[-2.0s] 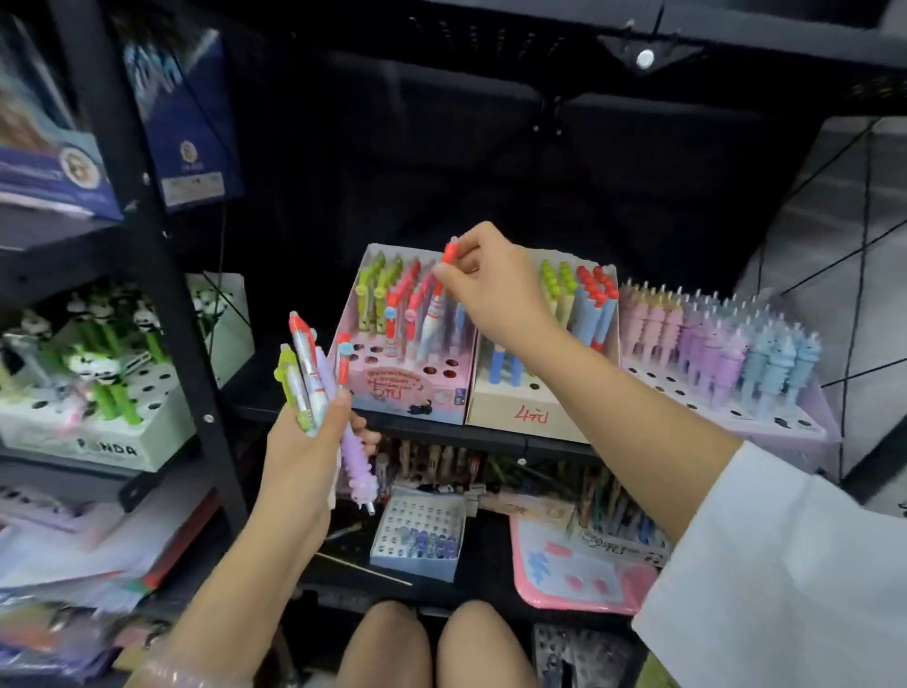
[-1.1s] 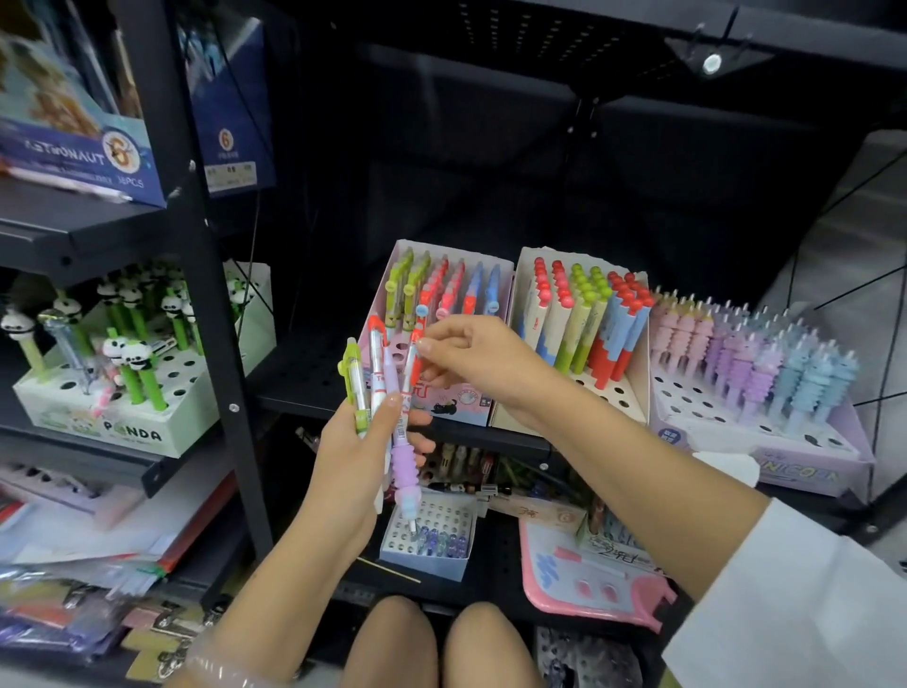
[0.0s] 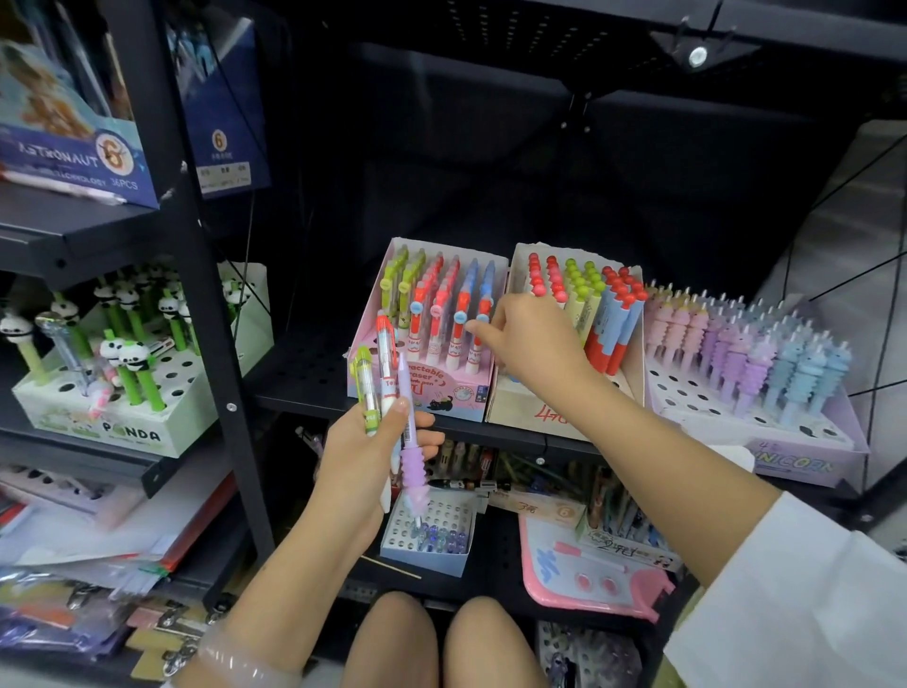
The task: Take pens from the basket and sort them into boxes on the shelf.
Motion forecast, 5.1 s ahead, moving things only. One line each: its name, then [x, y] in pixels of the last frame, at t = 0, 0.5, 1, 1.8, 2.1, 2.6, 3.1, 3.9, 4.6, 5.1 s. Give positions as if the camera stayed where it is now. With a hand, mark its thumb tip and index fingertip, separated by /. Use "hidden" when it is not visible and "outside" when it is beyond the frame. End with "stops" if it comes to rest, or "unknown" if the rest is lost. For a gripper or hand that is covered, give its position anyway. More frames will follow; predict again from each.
purple unicorn pen: [411, 447] [455, 422] [760, 347] [800, 366] [782, 377] stops
red and white retractable pen: [387, 369] [408, 375] [567, 387] [641, 411] [636, 409] [610, 391] [456, 271] [398, 298] [393, 312] [393, 312]
green and white retractable pen: [368, 397] [405, 398] [558, 411] [625, 430] [609, 425] [579, 414] [395, 389] [366, 370] [406, 269] [404, 276]
left hand: [403, 396]/[413, 392] [436, 384]/[460, 376] [578, 419]/[594, 423] [648, 438]/[653, 438] [635, 434]/[643, 455] [603, 417]/[620, 430] [403, 384]/[418, 394] [368, 381]/[375, 368] [362, 381]/[357, 340] [404, 406]/[408, 371]
right hand: [467, 314]/[495, 336] [462, 477]/[465, 454] [810, 311]/[781, 346] [788, 331]/[808, 332] [793, 337]/[800, 334] [624, 354]/[615, 355] [469, 223]/[495, 224] [368, 282]/[383, 270] [392, 255]/[413, 249] [437, 235]/[423, 237]

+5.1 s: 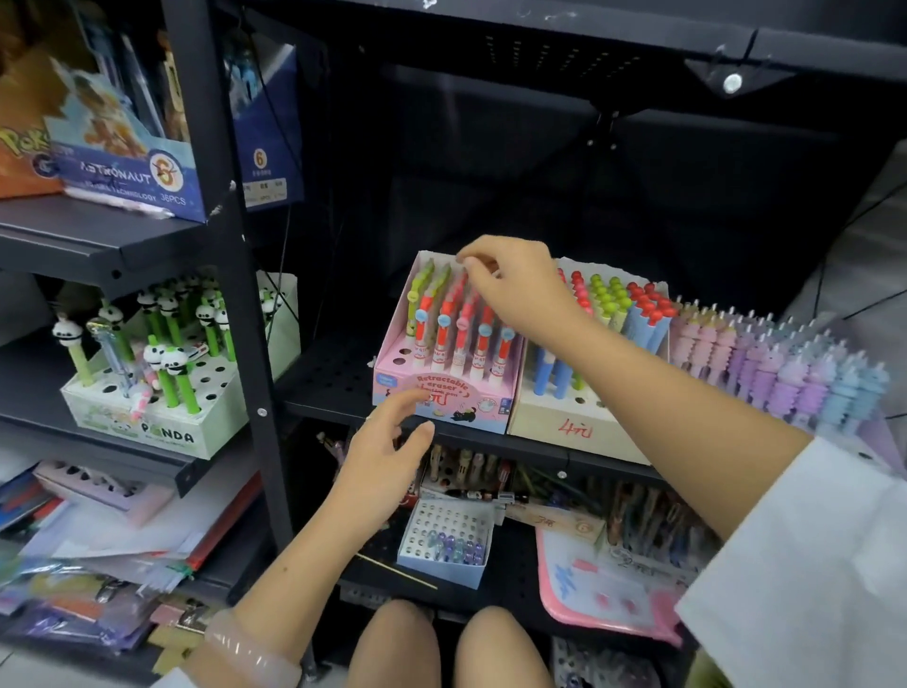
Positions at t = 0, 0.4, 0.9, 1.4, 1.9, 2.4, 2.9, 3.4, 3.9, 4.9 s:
blue and red ball-top pen: hidden hidden outside outside outside outside outside outside outside [454, 465]
green and white retractable pen: hidden hidden hidden outside outside outside outside outside outside [516, 343]
blue, red and white retractable pen: hidden hidden hidden outside outside outside outside outside outside [479, 507]
blue and red ball-top pen: hidden hidden outside outside outside outside outside outside outside [444, 419]
left hand: [431, 419]/[436, 384] [677, 589]/[709, 580] outside outside outside outside outside outside [804, 662]/[827, 675] [468, 406]/[481, 423]
right hand: [468, 252]/[453, 254] [721, 542]/[695, 542] outside outside outside outside outside outside [806, 657]/[782, 663] [541, 289]/[546, 285]

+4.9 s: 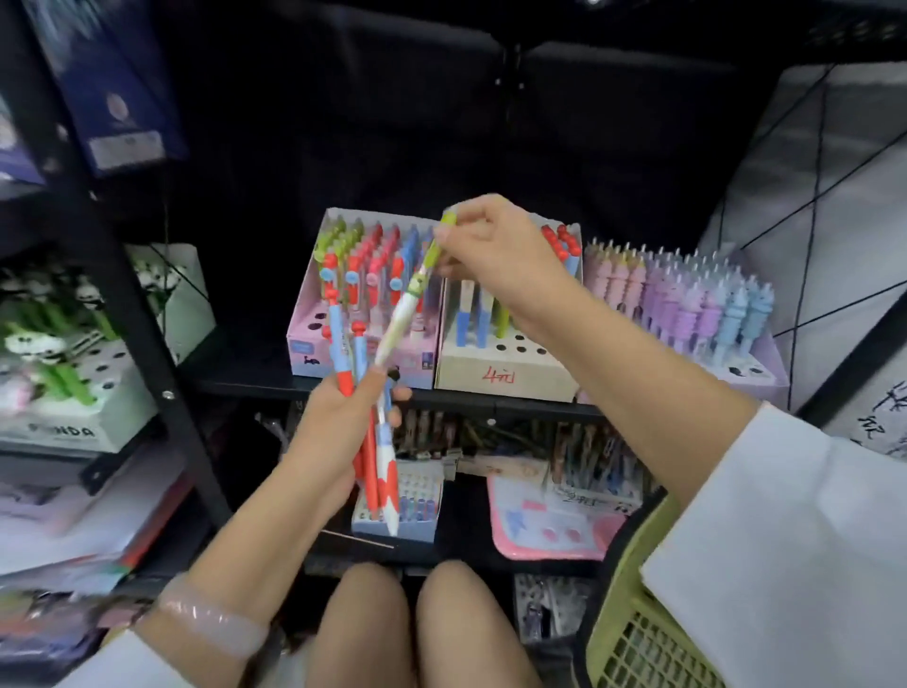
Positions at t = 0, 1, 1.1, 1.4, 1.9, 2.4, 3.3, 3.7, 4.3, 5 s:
blue and red ball-top pen: [366, 418] [241, 412] [243, 412] [280, 390] [329, 386] [334, 391] [368, 375] [571, 243] [550, 295] [550, 295]
green ball-top pen: hidden [211, 371] [215, 371] [250, 368] [321, 390] [317, 375] [340, 351] [421, 375] [459, 380] [559, 254]
green and white retractable pen: [415, 288] [316, 273] [313, 274] [313, 275] [313, 275] [313, 275] hidden hidden hidden hidden
blue, red and white retractable pen: [385, 454] [256, 434] [260, 431] [296, 419] [370, 266] [421, 262] [421, 282] stops
blue and red ball-top pen: [343, 372] [187, 370] [188, 368] [216, 363] [282, 355] [290, 352] [314, 344] [397, 360] [426, 363] [432, 378]
blue and red ball-top pen: hidden hidden hidden hidden hidden hidden hidden [413, 395] [450, 400] [455, 422]
left hand: [378, 359]/[392, 375] [238, 348]/[264, 361] [240, 346]/[266, 356] [262, 340]/[282, 339] [314, 335]/[333, 345] [325, 342]/[332, 340] [358, 328]/[376, 332] [424, 340]/[442, 345] [456, 353]/[474, 359] [457, 362]/[474, 373]
right hand: [435, 229]/[440, 226] [311, 233]/[327, 241] [305, 235]/[318, 224] [272, 349]/[278, 358] [398, 204]/[393, 197] [418, 216]/[419, 206] [354, 320]/[368, 338] [580, 199]/[587, 211] [561, 261]/[577, 259] [572, 205]/[581, 217]

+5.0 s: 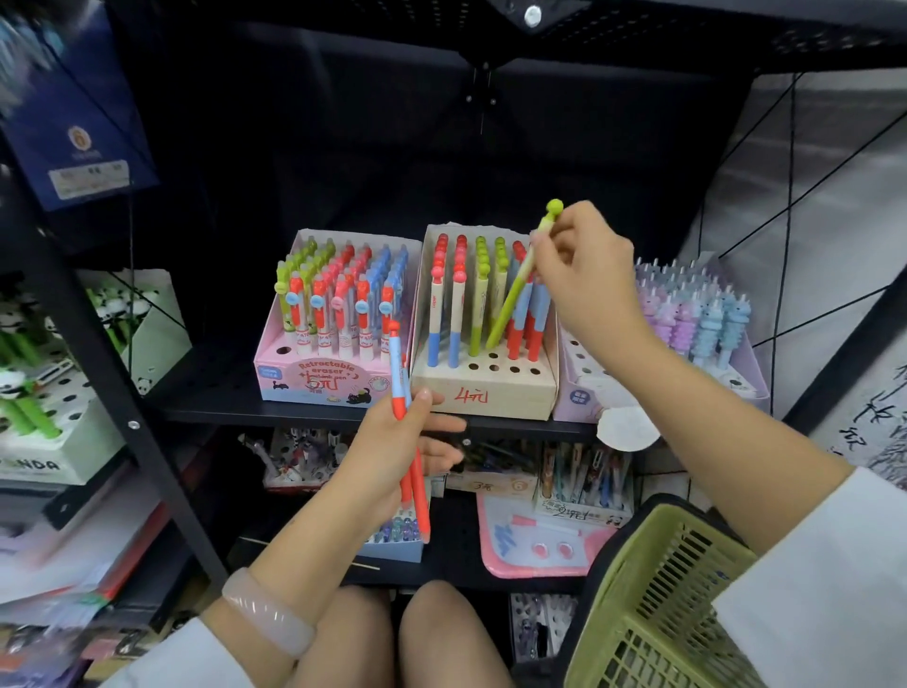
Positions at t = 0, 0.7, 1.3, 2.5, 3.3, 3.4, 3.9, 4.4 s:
green ball-top pen: [522, 277] [498, 319] [500, 312] [500, 312] [500, 312] [500, 312] hidden hidden
blue and red ball-top pen: [400, 404] [387, 401] [408, 410] [546, 297] [523, 317] [523, 323] hidden hidden
blue and red ball-top pen: [415, 454] [401, 430] [500, 342] [553, 338] [553, 338] [553, 338] hidden hidden
left hand: [427, 386]/[446, 397] [418, 381]/[437, 386] [435, 388]/[449, 401] [469, 407]/[468, 382] [461, 429]/[473, 413] [472, 435]/[488, 419] [690, 596]/[712, 598] outside
right hand: [535, 226]/[544, 239] [499, 289]/[518, 318] [519, 283]/[510, 296] [556, 263]/[560, 272] [520, 308]/[544, 339] [521, 328]/[541, 358] [707, 621]/[692, 603] outside

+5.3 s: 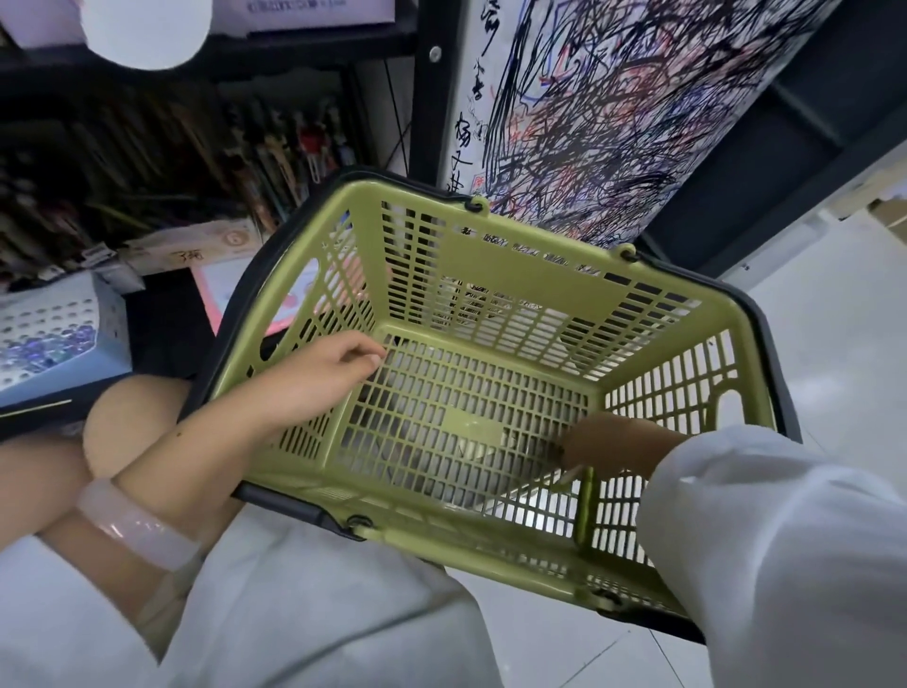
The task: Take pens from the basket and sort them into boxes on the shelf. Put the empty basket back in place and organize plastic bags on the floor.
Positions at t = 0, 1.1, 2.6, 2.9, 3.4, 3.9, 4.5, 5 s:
green and white retractable pen: [570, 471] [200, 142] hidden hidden hidden hidden hidden hidden
green ball-top pen: [584, 504] [124, 204] hidden hidden hidden hidden outside outside
left hand: [382, 355]/[398, 351] [187, 260]/[197, 285] unknown
right hand: [584, 461]/[559, 455] [226, 156]/[207, 173] unknown

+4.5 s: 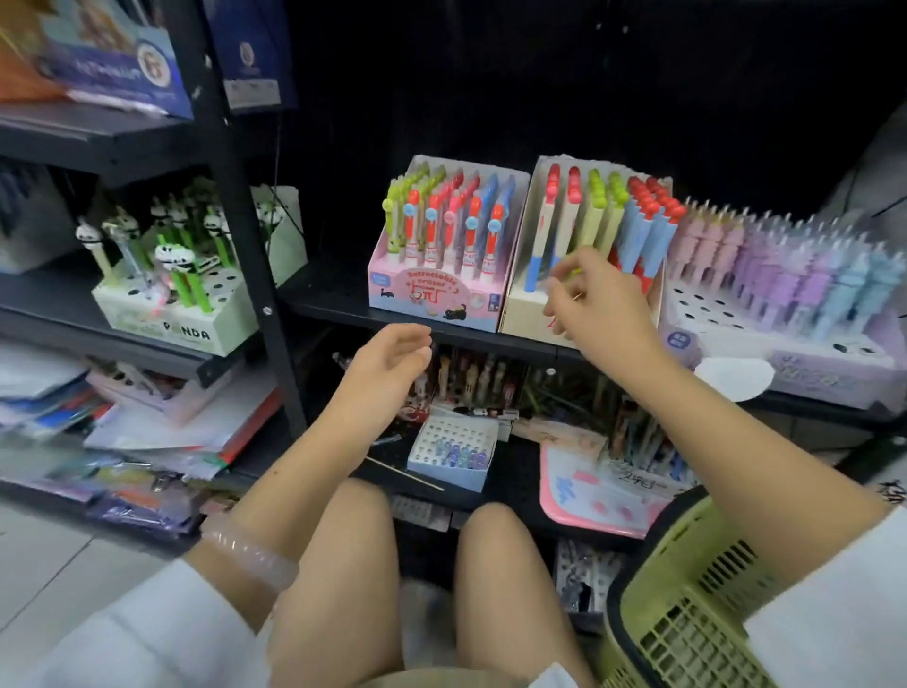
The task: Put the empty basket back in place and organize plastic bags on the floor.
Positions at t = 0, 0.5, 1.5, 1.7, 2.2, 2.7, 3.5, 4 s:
left hand: [427, 345]/[438, 326] [404, 359]/[414, 341] [410, 265]/[445, 248] [385, 346]/[416, 328] [292, 456]/[330, 440] outside outside/[336, 684] [254, 676]/[290, 623]
right hand: [548, 276]/[551, 278] [447, 387]/[439, 373] [566, 377]/[581, 352] [499, 557]/[530, 529] outside/[466, 682] outside outside outside

